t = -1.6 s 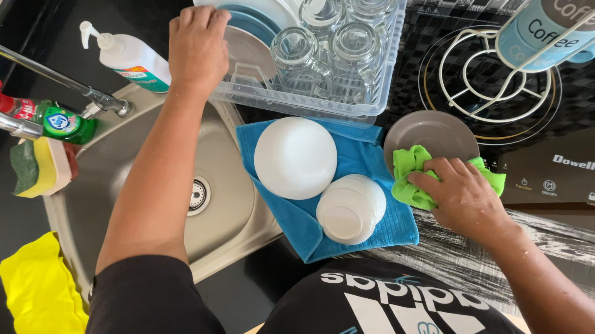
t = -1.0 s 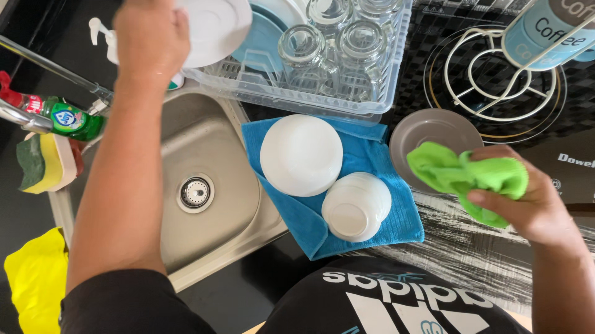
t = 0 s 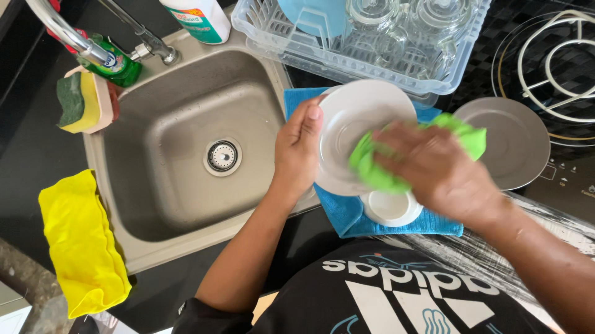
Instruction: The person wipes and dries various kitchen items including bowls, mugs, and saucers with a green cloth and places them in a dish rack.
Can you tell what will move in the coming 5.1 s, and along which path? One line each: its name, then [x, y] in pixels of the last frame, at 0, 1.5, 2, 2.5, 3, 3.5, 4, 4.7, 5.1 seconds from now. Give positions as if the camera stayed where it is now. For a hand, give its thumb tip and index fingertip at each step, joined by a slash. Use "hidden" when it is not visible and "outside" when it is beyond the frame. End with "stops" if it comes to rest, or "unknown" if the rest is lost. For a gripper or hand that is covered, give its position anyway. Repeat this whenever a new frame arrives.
green cloth: [390, 162] [459, 186] [433, 182] [466, 175] [477, 171] [478, 177] [500, 222] [495, 221] [514, 212]
beige saucer: [364, 135] [418, 104] [447, 133] [499, 133] [510, 130] [528, 136] stops
bright blue saucer: [314, 13] [314, 13] [314, 13] [314, 13] [314, 13] [314, 13] [322, 2] outside [355, 114]
left hand: [318, 109]/[335, 99] [368, 91]/[360, 67] [387, 109]/[402, 110] [447, 107]/[451, 114] [462, 107]/[455, 113] [455, 101]/[429, 122] outside outside [315, 78]/[324, 74]
right hand: [411, 159]/[372, 158] [460, 167]/[450, 142] [492, 204]/[428, 189] [479, 187]/[453, 171] [497, 186]/[473, 166] [508, 193]/[471, 176] [492, 242]/[484, 215] [511, 248]/[486, 202] [552, 211]/[494, 187]

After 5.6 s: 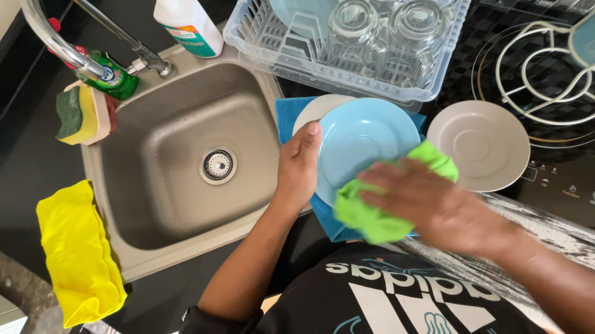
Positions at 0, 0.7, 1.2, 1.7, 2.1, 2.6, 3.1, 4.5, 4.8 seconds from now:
green cloth: [377, 209] [455, 142] [459, 157] [466, 168] [457, 190] outside outside hidden hidden
bright blue saucer: [367, 150] [396, 189] [432, 141] [426, 170] [497, 114] outside outside [588, 70] [588, 70]
pale gray-blue saucer: [302, 14] [302, 14] [302, 14] [302, 14] [302, 14] [302, 14] [302, 14] outside [308, 2]
left hand: [317, 126]/[315, 151] [381, 171]/[383, 148] [386, 129]/[385, 119] [401, 137]/[405, 125] [402, 112]/[407, 108] [540, 149]/[531, 159] [526, 66]/[509, 80] outside outside
right hand: [428, 193]/[365, 188] [454, 168]/[450, 108] [435, 157]/[437, 120] [454, 170]/[438, 126] [472, 178]/[480, 126] outside outside unknown

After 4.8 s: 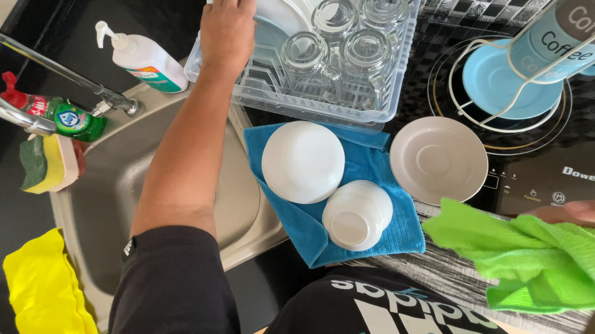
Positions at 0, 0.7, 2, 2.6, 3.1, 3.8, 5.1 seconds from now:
green cloth: hidden [477, 218] [402, 175] [450, 153] [460, 135] [357, 199] [352, 252]
pale gray-blue saucer: [265, 35] [309, 145] [378, 232] [403, 144] [418, 139] [346, 103] [573, 118]
left hand: [248, 19]/outside [263, 117]/[262, 100] [377, 192]/[376, 185] [373, 153]/[362, 121] [376, 121]/[377, 98] [293, 104]/[284, 91] [480, 69]/[464, 68]

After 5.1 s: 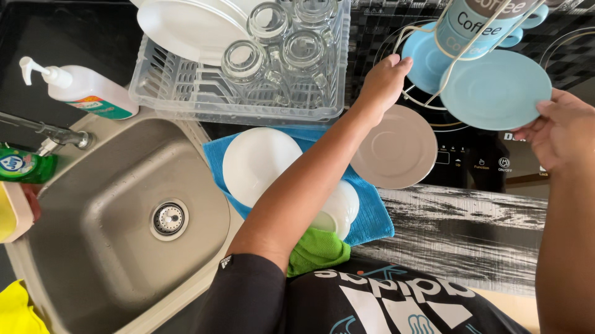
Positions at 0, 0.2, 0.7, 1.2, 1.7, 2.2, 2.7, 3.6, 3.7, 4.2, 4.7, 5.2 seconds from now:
beige saucer: [394, 147] [394, 147] [394, 147] [394, 147] [394, 147] [418, 139] [502, 133] [510, 87] [503, 79] [459, 63] [449, 62] [448, 60]
dark brown saucer: hidden hidden hidden hidden hidden hidden [443, 137] [455, 106] [453, 104] hidden hidden hidden
pale gray-blue saucer: [496, 90] [484, 76] [461, 55] stops
left hand: [408, 56]/[398, 57] [411, 52]/[407, 53] [402, 65]/[403, 73] [381, 106]/[383, 89] [368, 123]/[364, 103] [372, 122]/[390, 93] [433, 83]/[421, 68] [419, 62]/[407, 52] [415, 60]/[407, 52] [410, 69]/[411, 51] [404, 61]/[406, 45] [413, 82]/[410, 55]
right hand: [540, 105]/[528, 91] [525, 90]/[513, 84] [492, 65]/[495, 63] [468, 116]/[465, 126] [432, 147]/[431, 128] [458, 148]/[447, 132] [545, 147]/[547, 131] [554, 76]/[549, 65] [546, 68]/[538, 60] [504, 69]/[503, 50] [488, 69]/[490, 55] [515, 94]/[519, 74]

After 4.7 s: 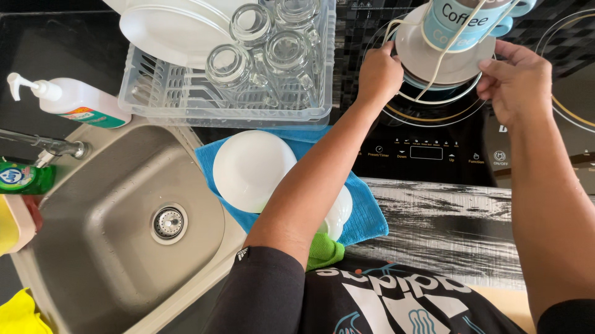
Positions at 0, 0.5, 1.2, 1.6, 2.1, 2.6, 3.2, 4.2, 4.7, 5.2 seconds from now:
green cloth: [324, 250] [324, 250] [283, 269] [322, 279] [396, 240] [386, 223] [285, 230] [320, 179] [293, 237] [300, 224]
small white bowl: [333, 220] [333, 220] [333, 220] [333, 220] [320, 221] [320, 225] [278, 237] [292, 186] [279, 215] [279, 203]
left hand: [393, 55]/[395, 38] [397, 81]/[395, 52] [278, 274]/[273, 241] [289, 309]/[316, 247] [310, 232]/[308, 205] [315, 241]/[304, 207] [278, 229]/[282, 213] [263, 200]/[277, 174] [239, 196]/[281, 178] [267, 203]/[280, 168]
right hand: [480, 60]/[483, 45] [507, 87]/[510, 65] [308, 275]/[293, 274] [350, 288]/[336, 221] [445, 244]/[409, 216] [406, 230]/[390, 184] [281, 256]/[258, 238] [328, 184]/[325, 155] [322, 235]/[294, 236] [328, 228]/[296, 224]

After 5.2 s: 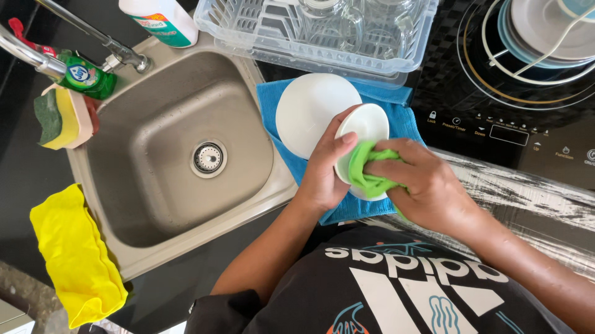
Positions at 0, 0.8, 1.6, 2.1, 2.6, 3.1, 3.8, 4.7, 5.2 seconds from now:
green cloth: [374, 169] [429, 140] outside [579, 171] [539, 171] [418, 178] [366, 154] [421, 159] [391, 190]
small white bowl: [361, 142] [432, 104] [474, 90] [476, 90] [464, 95] stops
small white bowl: [372, 193] [372, 193] [372, 193] [372, 193] [384, 174] [364, 174] [350, 123] [378, 157] [365, 158]
left hand: [353, 136]/[363, 109] [406, 119]/[422, 83] [450, 77]/[447, 67] [447, 90]/[441, 75] [376, 181]/[390, 148] [358, 169]/[354, 174] [330, 146]/[338, 142] [344, 151]/[352, 149] [333, 130]/[381, 131]
right hand: [400, 180]/[369, 168] [422, 131]/[411, 113] outside unknown

